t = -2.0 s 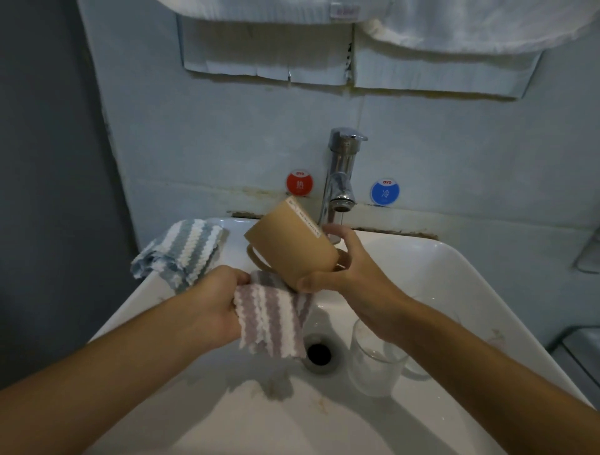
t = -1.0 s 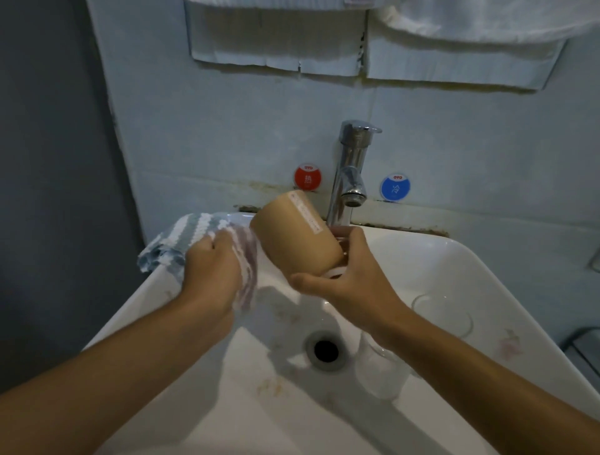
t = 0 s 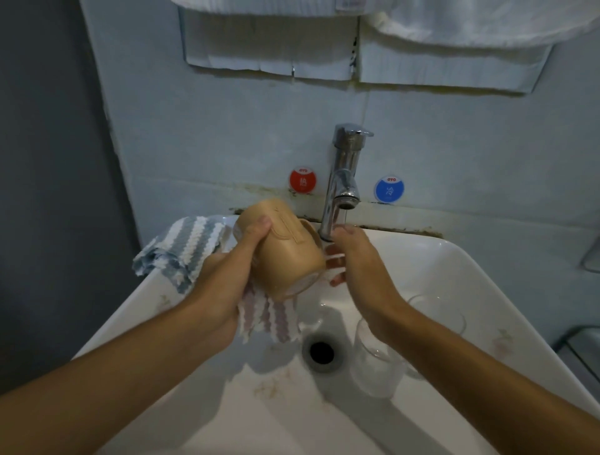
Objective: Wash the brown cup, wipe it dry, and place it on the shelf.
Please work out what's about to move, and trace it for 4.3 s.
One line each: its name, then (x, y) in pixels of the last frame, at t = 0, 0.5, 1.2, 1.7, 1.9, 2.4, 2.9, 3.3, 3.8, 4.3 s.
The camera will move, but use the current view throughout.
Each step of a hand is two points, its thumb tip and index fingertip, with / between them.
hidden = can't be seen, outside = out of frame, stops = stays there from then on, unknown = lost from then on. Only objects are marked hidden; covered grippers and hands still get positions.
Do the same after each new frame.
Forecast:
brown mug: (281, 249) (288, 256) (318, 258) (310, 256) (307, 257) (312, 259) (315, 257) (313, 262) (312, 257) (307, 257)
pink and white striped cloth: (267, 314) (262, 318) (273, 305) (270, 293) (264, 283) (272, 273) (264, 319) (273, 291) (259, 280) (148, 289)
left hand: (259, 219)/(259, 218) (266, 224)/(277, 246) (269, 244)/(262, 265) (260, 228)/(262, 243) (257, 223)/(263, 234) (278, 229)/(289, 230) (273, 259)/(282, 271) (277, 221)/(280, 247) (253, 205)/(264, 222) (147, 211)/(142, 240)
right hand: (336, 224)/(323, 231) (305, 254)/(293, 250) (308, 261)/(336, 228) (294, 300)/(316, 231) (286, 296)/(311, 227) (344, 218)/(307, 231) (328, 235)/(314, 243) (300, 251)/(314, 247) (316, 232)/(316, 245) (314, 235)/(310, 242)

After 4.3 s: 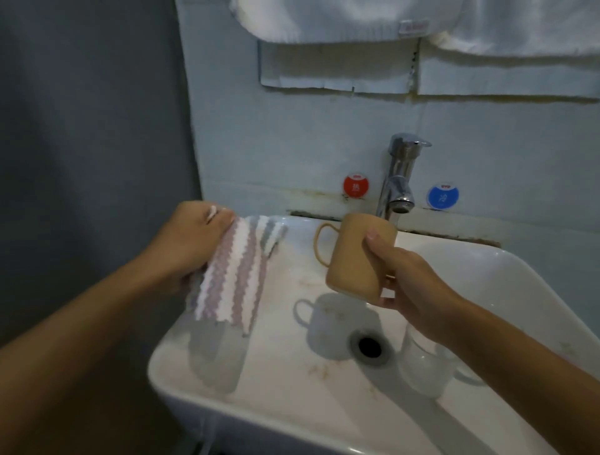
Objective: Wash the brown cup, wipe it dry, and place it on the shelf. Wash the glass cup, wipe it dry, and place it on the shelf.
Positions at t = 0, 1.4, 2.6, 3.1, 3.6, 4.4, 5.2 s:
brown mug: (360, 256) (555, 302) outside outside outside outside hidden
pink and white striped cloth: (231, 272) (199, 306) stops
clear glass cup: (427, 364) (427, 364) (427, 364) (427, 364) (427, 364) (427, 364) (440, 352)
left hand: (229, 209)/(222, 233) (497, 274)/(479, 283) outside unknown
right hand: (369, 236)/(363, 243) (481, 293)/(473, 262) outside unknown

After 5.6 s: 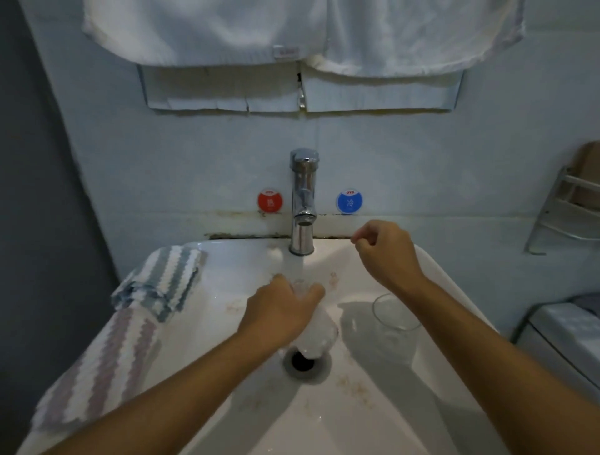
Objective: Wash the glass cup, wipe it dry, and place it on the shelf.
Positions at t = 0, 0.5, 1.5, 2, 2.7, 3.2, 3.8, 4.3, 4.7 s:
clear glass cup: (313, 326) (309, 295) (311, 285) (311, 286) (309, 284) (305, 289) stops
left hand: (318, 282)/(294, 289) (286, 261)/(299, 278) (283, 250)/(291, 267) (282, 252)/(293, 268) (292, 256)/(302, 269) (281, 257)/(294, 262) (283, 258)/(296, 261) (289, 256)/(291, 261) (291, 260)/(301, 264)
right hand: (363, 238)/(353, 239) (346, 206)/(339, 204) (306, 145)/(305, 138) (307, 142)/(306, 136) (293, 256)/(306, 258) (295, 260)/(302, 265) (316, 262)/(305, 269) (318, 265)/(302, 272) (296, 262)/(305, 270)

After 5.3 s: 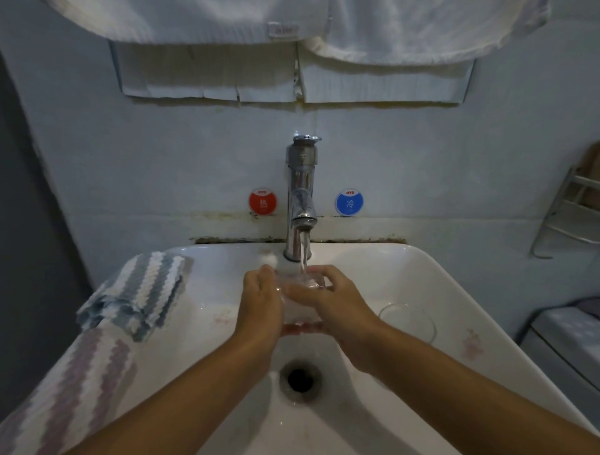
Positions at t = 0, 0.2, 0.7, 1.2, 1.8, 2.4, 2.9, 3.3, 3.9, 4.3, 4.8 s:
clear glass cup: (300, 299) (304, 296) (300, 295) (306, 298) (313, 295) (302, 297) (312, 293) (297, 299) (302, 300) (305, 304) (309, 304)
left hand: (275, 264)/(284, 267) (301, 269)/(285, 254) (272, 256)/(277, 265) (282, 269)/(287, 263) (308, 267)/(297, 253) (285, 266)/(284, 263) (326, 272)/(305, 253) (273, 264)/(286, 277) (276, 266)/(292, 281) (289, 270)/(300, 280) (299, 270)/(302, 279)
right hand: (282, 280)/(292, 271) (316, 265)/(302, 270) (315, 264)/(297, 263) (317, 273)/(302, 271) (320, 260)/(306, 274) (310, 264)/(301, 269) (334, 262)/(316, 276) (299, 270)/(296, 272) (292, 272)/(301, 267) (301, 273)/(302, 278) (312, 272)/(306, 279)

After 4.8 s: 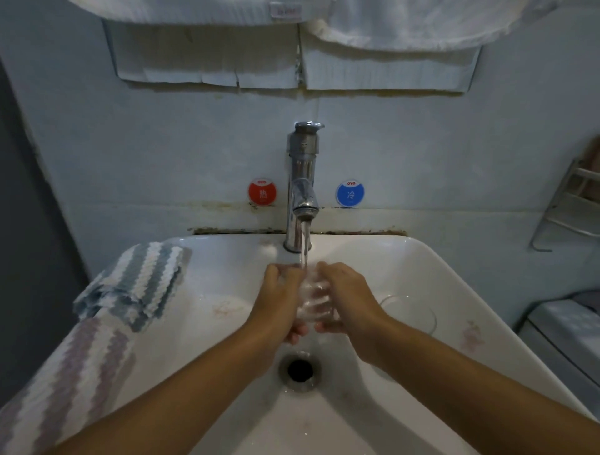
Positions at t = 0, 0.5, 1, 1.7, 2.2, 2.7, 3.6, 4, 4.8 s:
clear glass cup: (309, 295) (310, 285) (303, 286) (309, 282) (303, 285) (302, 292) (308, 285) (301, 283) (313, 291)
left hand: (300, 261)/(303, 270) (313, 256)/(305, 252) (295, 250)/(301, 254) (314, 256)/(306, 243) (286, 245)/(295, 252) (281, 248)/(284, 262) (313, 251)/(305, 244) (289, 246)/(294, 252) (312, 257)/(308, 258)
right hand: (313, 262)/(306, 270) (329, 248)/(310, 261) (311, 249)/(301, 258) (325, 250)/(309, 264) (304, 256)/(301, 258) (294, 262)/(296, 264) (322, 247)/(310, 265) (304, 250)/(300, 255) (332, 256)/(308, 277)

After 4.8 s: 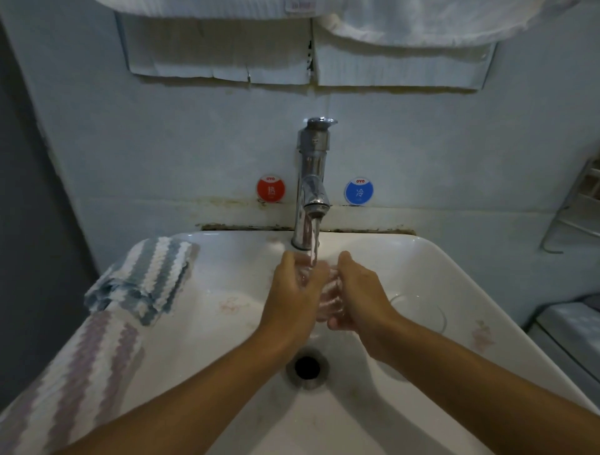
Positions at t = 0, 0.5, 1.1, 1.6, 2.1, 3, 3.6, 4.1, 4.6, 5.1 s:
clear glass cup: (322, 289) (309, 281) (319, 293) (315, 292) (312, 287) (309, 290) (311, 288) (314, 283) (314, 283) (320, 283)
left hand: (322, 255)/(317, 255) (286, 256)/(313, 267) (322, 265)/(323, 283) (313, 263)/(327, 285) (311, 258)/(311, 275) (288, 254)/(312, 271) (292, 264)/(311, 285) (289, 290)/(307, 292) (285, 285)/(311, 291) (289, 262)/(313, 260)
right hand: (341, 254)/(317, 275) (292, 265)/(305, 260) (290, 294)/(305, 267) (286, 304)/(306, 262) (287, 304)/(296, 264) (287, 302)/(288, 260) (293, 299)/(307, 261) (292, 289)/(312, 251) (303, 313)/(303, 271) (302, 319)/(310, 269)

